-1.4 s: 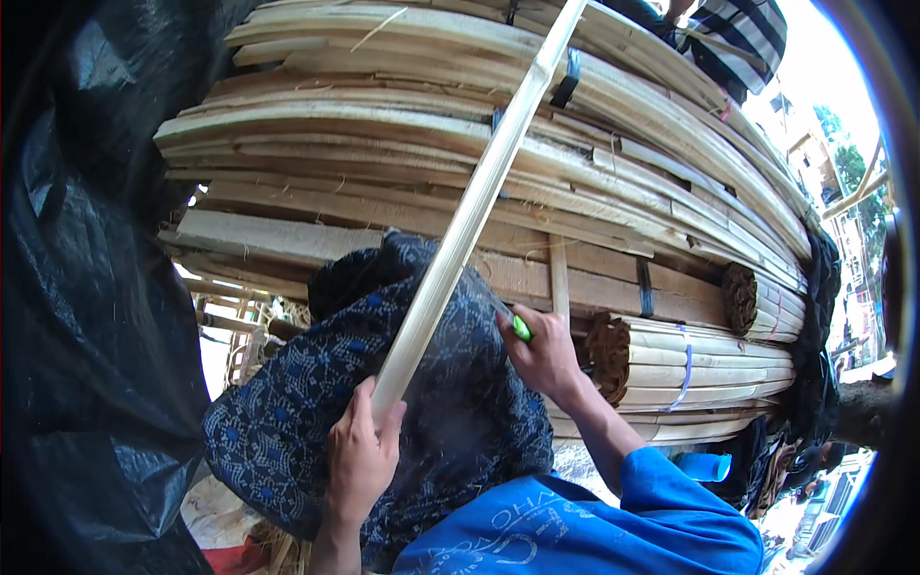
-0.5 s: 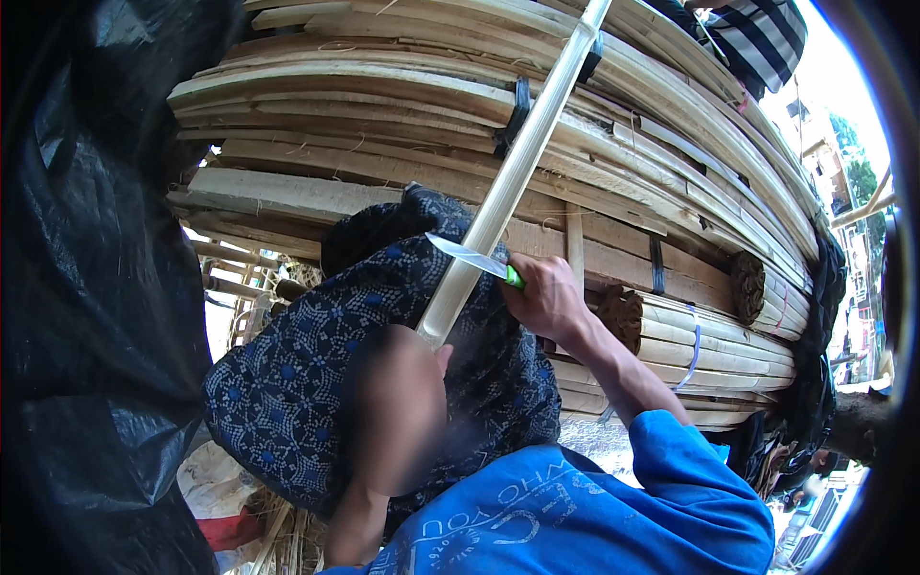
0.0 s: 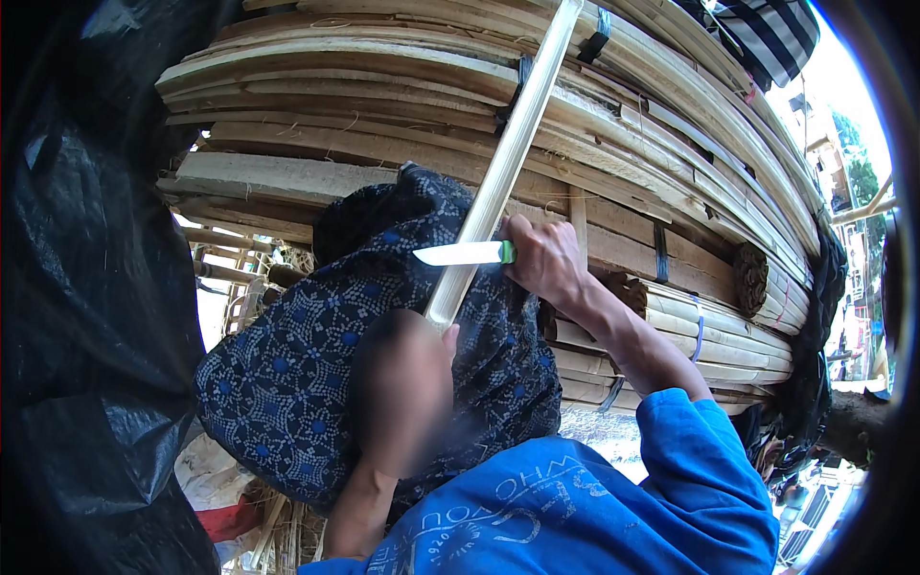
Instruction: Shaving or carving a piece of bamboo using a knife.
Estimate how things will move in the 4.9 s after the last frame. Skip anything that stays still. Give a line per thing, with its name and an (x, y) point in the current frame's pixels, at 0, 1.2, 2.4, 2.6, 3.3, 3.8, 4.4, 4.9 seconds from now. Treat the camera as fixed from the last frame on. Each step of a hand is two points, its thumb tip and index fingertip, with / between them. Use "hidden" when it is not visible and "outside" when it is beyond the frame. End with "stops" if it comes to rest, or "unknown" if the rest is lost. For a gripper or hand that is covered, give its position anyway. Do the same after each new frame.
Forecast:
long bamboo strip: (513, 151) (451, 165) (498, 144) (500, 152) (508, 158) (508, 153) (511, 140) (524, 169)
knife with green handle: (482, 253) (525, 134) (508, 229) (564, 135) (508, 190) (497, 233) (495, 254) (490, 279)
left hand: (453, 329)/(419, 339) (419, 364)/(398, 369) (461, 327)/(433, 338) (465, 332)/(433, 342) (461, 338)/(430, 347) (461, 340)/(430, 347) (465, 332)/(432, 343) (465, 353)/(437, 355)
right hand: (506, 245)/(513, 238) (544, 161)/(550, 167) (534, 212)/(536, 213) (564, 172)/(565, 182) (544, 205)/(544, 211) (535, 228)/(541, 228) (528, 217)/(531, 222) (519, 289)/(521, 282)

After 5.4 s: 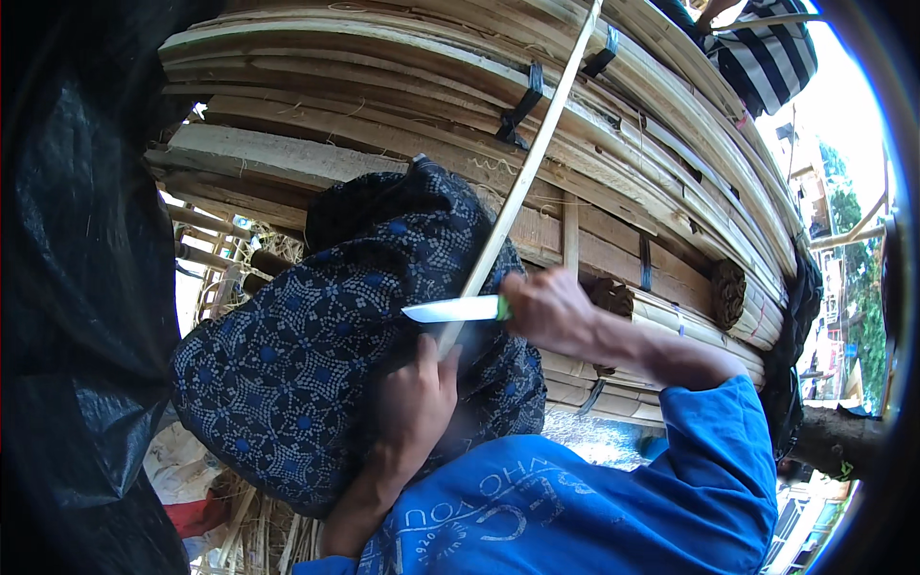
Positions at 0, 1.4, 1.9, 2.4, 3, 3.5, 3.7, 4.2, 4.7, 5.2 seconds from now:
long bamboo strip: (529, 170) (522, 163) (493, 148) (520, 143) (520, 143) (524, 153) (523, 155) stops
knife with green handle: (474, 308) (489, 266) (550, 167) (551, 57) (541, 81) (541, 138) (539, 156) (526, 132) (530, 183) (548, 111)
left hand: (454, 349)/(430, 355) (464, 339)/(438, 352) (408, 332)/(397, 352) (437, 347)/(417, 364) (439, 345)/(427, 360) (441, 349)/(429, 360) stops
right hand: (532, 271)/(537, 275) (519, 261)/(530, 263) (568, 195)/(568, 205) (566, 61)/(567, 90) (552, 87)/(556, 126) (556, 152)/(559, 192) (555, 166)/(557, 206) (546, 142)/(546, 176) (542, 207)/(534, 239) (571, 125)/(571, 143)

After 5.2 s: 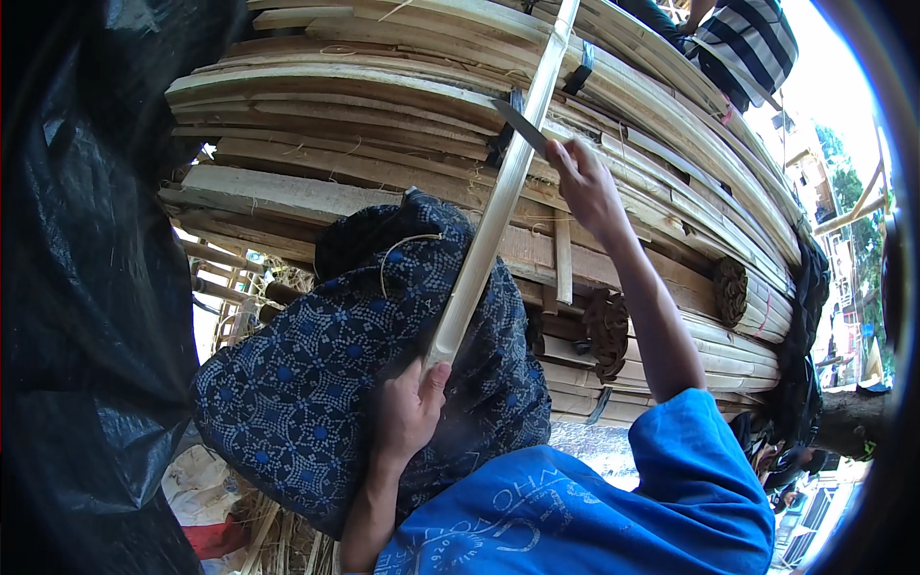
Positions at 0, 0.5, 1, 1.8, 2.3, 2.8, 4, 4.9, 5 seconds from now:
long bamboo strip: (509, 183) (507, 181) (507, 179) (506, 175) (507, 178) (507, 181) (507, 192) (506, 198) (508, 201)
knife with green handle: (530, 134) (527, 117) (540, 112) (569, 62) (565, 69) (558, 75) (488, 259) (537, 175) (540, 179)
left hand: (448, 361)/(441, 375) (446, 362)/(440, 377) (432, 361)/(443, 389) stops
right hand: (552, 145)/(556, 161) (542, 128)/(531, 107) (545, 118)/(549, 96) (570, 63)/(564, 50) (562, 68)/(552, 56) (564, 81)/(558, 70) (499, 276)/(486, 246) (542, 188)/(548, 209) (547, 193)/(552, 219)

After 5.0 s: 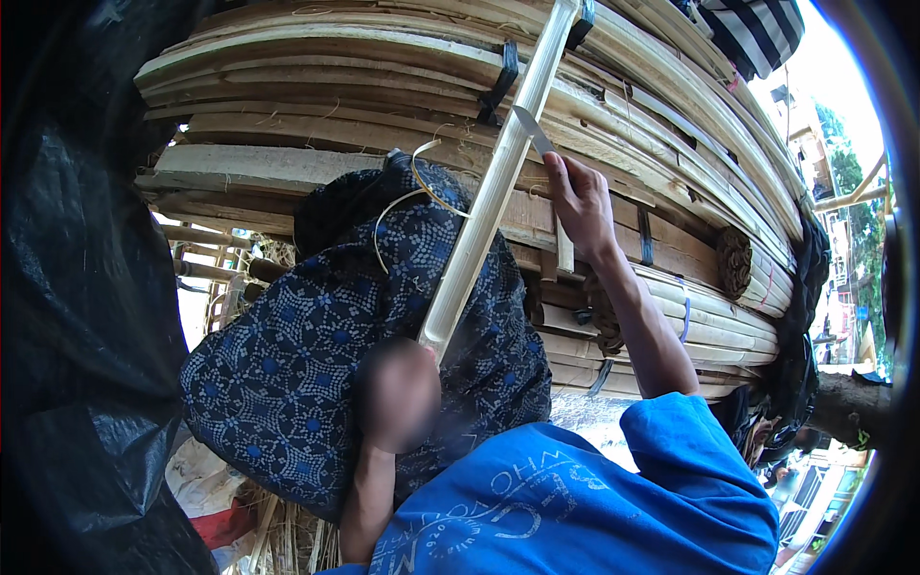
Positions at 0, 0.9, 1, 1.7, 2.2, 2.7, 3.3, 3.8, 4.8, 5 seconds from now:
long bamboo strip: (505, 162) (466, 149) (456, 149) (473, 138) (485, 140) (474, 142) (472, 159) (483, 140) stops
knife with green handle: (539, 138) (564, 126) (535, 137) (552, 81) (453, 228) (508, 144) (508, 157) (549, 125) (466, 215) (534, 83)
left hand: (426, 343)/(440, 371) (395, 321)/(375, 328) (382, 317)/(360, 321) (377, 319)/(358, 332) (371, 320)/(351, 334) (371, 327)/(351, 339) (372, 325)/(350, 337) (365, 332)/(341, 343) stops
right hand: (547, 153)/(552, 182) (569, 162)/(556, 160) (553, 167)/(542, 170) (559, 108)/(555, 144) (493, 209)/(497, 235) (523, 171)/(525, 197) (534, 168)/(535, 194) (566, 144)/(569, 182) (492, 221)/(501, 250) (548, 105)/(547, 142)

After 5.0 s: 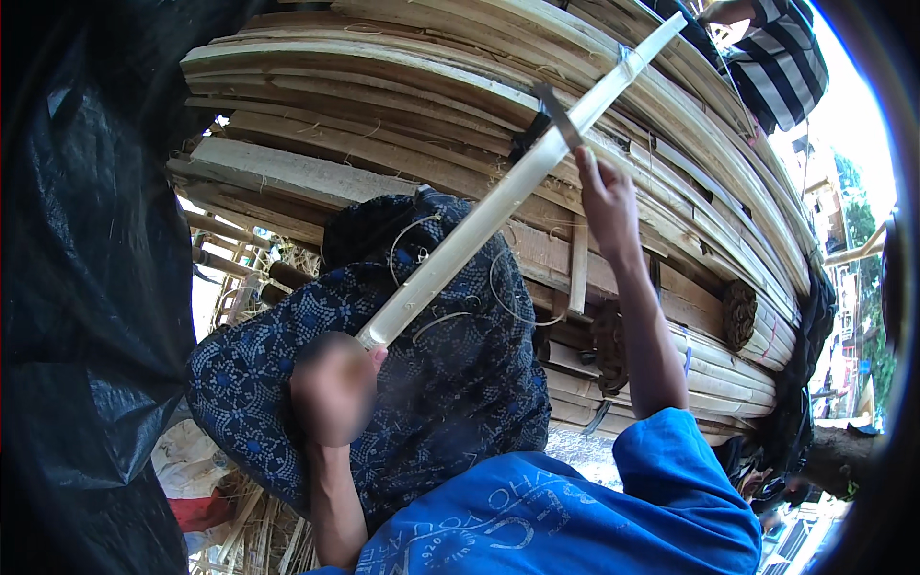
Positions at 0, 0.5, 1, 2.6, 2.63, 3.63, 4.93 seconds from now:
long bamboo strip: (520, 181) (523, 196) (539, 199) (548, 205) (550, 204) (547, 209) (553, 220)
knife with green handle: (566, 128) (564, 126) (573, 147) (626, 173) (619, 193) (560, 237) (592, 213)
right hand: (577, 150)/(573, 186) (574, 148)/(568, 178) (580, 167)/(568, 197) (581, 226)/(568, 254) (574, 230)/(564, 256) (579, 246)/(567, 277) (547, 283)/(542, 302)

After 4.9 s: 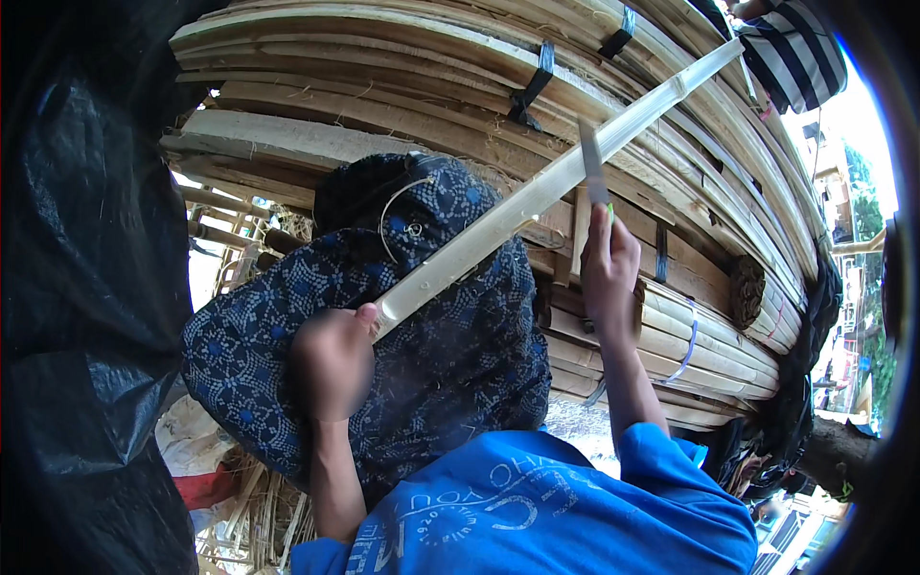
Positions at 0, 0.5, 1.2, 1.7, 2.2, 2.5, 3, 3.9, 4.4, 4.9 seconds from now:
long bamboo strip: (553, 181) (550, 191) (569, 173) (565, 186) (531, 217) (517, 212) (498, 188) (492, 193) (487, 195) (502, 190)
knife with green handle: (595, 175) (487, 253) (478, 274) (456, 275) (502, 258) (455, 263) (425, 254) stops
left hand: (375, 305)/(368, 321) (375, 300)/(367, 324) (344, 301)/(350, 329) (362, 283)/(366, 324) (369, 289)/(370, 337) (360, 293)/(371, 300) (388, 295)/(362, 272) (328, 300)/(324, 284) (345, 322)/(325, 283) (355, 315)/(340, 272)
right hand: (548, 247)/(543, 267) (512, 275)/(509, 288) (500, 285)/(497, 300) (480, 300)/(477, 307) (493, 299)/(486, 321) (483, 293)/(487, 327) (450, 288)/(449, 310) (451, 281)/(432, 300) (453, 279)/(433, 300) (457, 284)/(456, 289)

